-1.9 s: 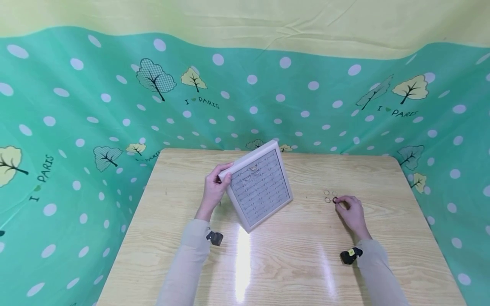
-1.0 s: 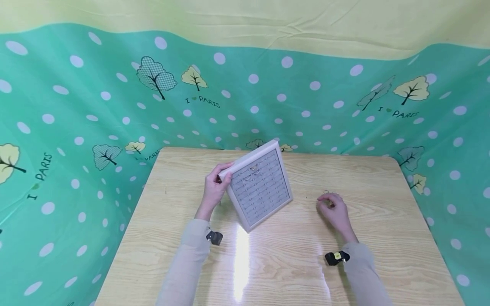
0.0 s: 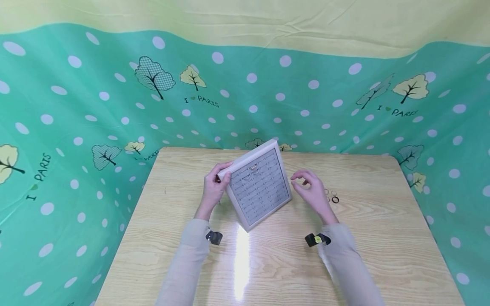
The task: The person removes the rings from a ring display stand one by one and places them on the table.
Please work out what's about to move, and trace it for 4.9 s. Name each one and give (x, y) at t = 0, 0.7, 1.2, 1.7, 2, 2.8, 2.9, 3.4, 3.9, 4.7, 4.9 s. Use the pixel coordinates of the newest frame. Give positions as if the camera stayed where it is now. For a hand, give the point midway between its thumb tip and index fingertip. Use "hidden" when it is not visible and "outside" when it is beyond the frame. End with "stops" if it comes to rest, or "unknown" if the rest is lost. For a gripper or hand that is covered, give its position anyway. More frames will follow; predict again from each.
silver ring: (246, 178) (246, 178) (246, 178) (246, 178) (246, 178) (249, 180) (252, 180) (265, 180) (275, 183) (303, 199) (309, 202)
right hand: (291, 181) (269, 173) (253, 177) (246, 179) (244, 179) (250, 185) (251, 184) (264, 183) (275, 188) (303, 200) (310, 204)

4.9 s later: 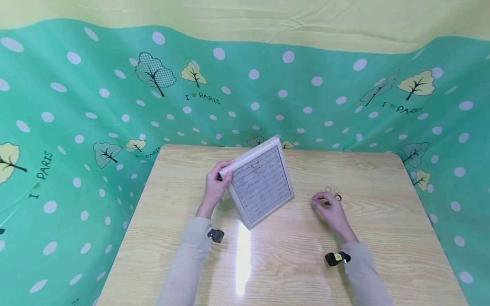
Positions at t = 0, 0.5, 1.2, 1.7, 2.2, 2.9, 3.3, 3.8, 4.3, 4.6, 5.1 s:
silver ring: (312, 201) (324, 202) (330, 204) (329, 204) hidden hidden hidden (330, 204) stops
right hand: (312, 202) (324, 205) (329, 208) (329, 207) (330, 203) (308, 190) (299, 181) (285, 176) (271, 167) (260, 165) (253, 167)

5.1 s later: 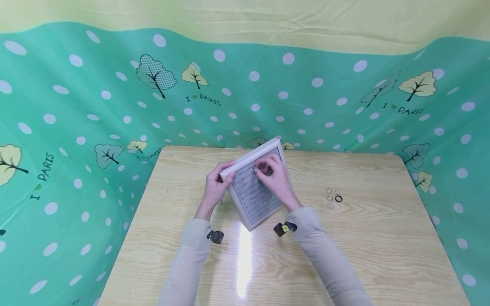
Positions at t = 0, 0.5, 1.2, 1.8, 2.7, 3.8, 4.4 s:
gold-toned ring: (255, 167) (256, 169) (265, 169) (281, 175) (308, 188) (338, 205) (339, 207)
right hand: (253, 168) (255, 171) (263, 173) (280, 178) (307, 192) (339, 208) (339, 211)

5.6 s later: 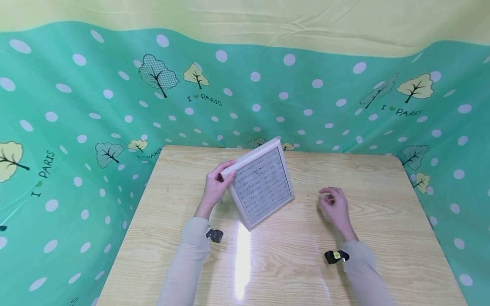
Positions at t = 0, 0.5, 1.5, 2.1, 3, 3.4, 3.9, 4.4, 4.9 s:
thin silver ring: (257, 172) (257, 172) (257, 172) (260, 172) (262, 174) (273, 179) (289, 185) (300, 196) (311, 206)
right hand: (320, 196) (304, 190) (274, 175) (258, 173) (261, 178) (272, 183) (288, 188) (298, 199) (312, 209)

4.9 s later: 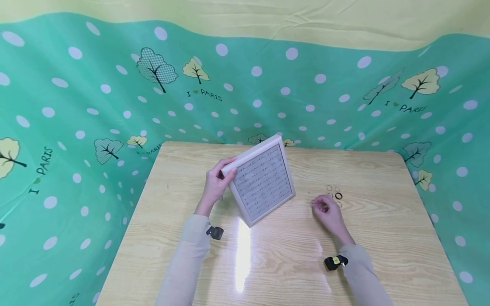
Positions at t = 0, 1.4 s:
thin silver ring: (312, 203) (332, 211)
right hand: (313, 207) (330, 214)

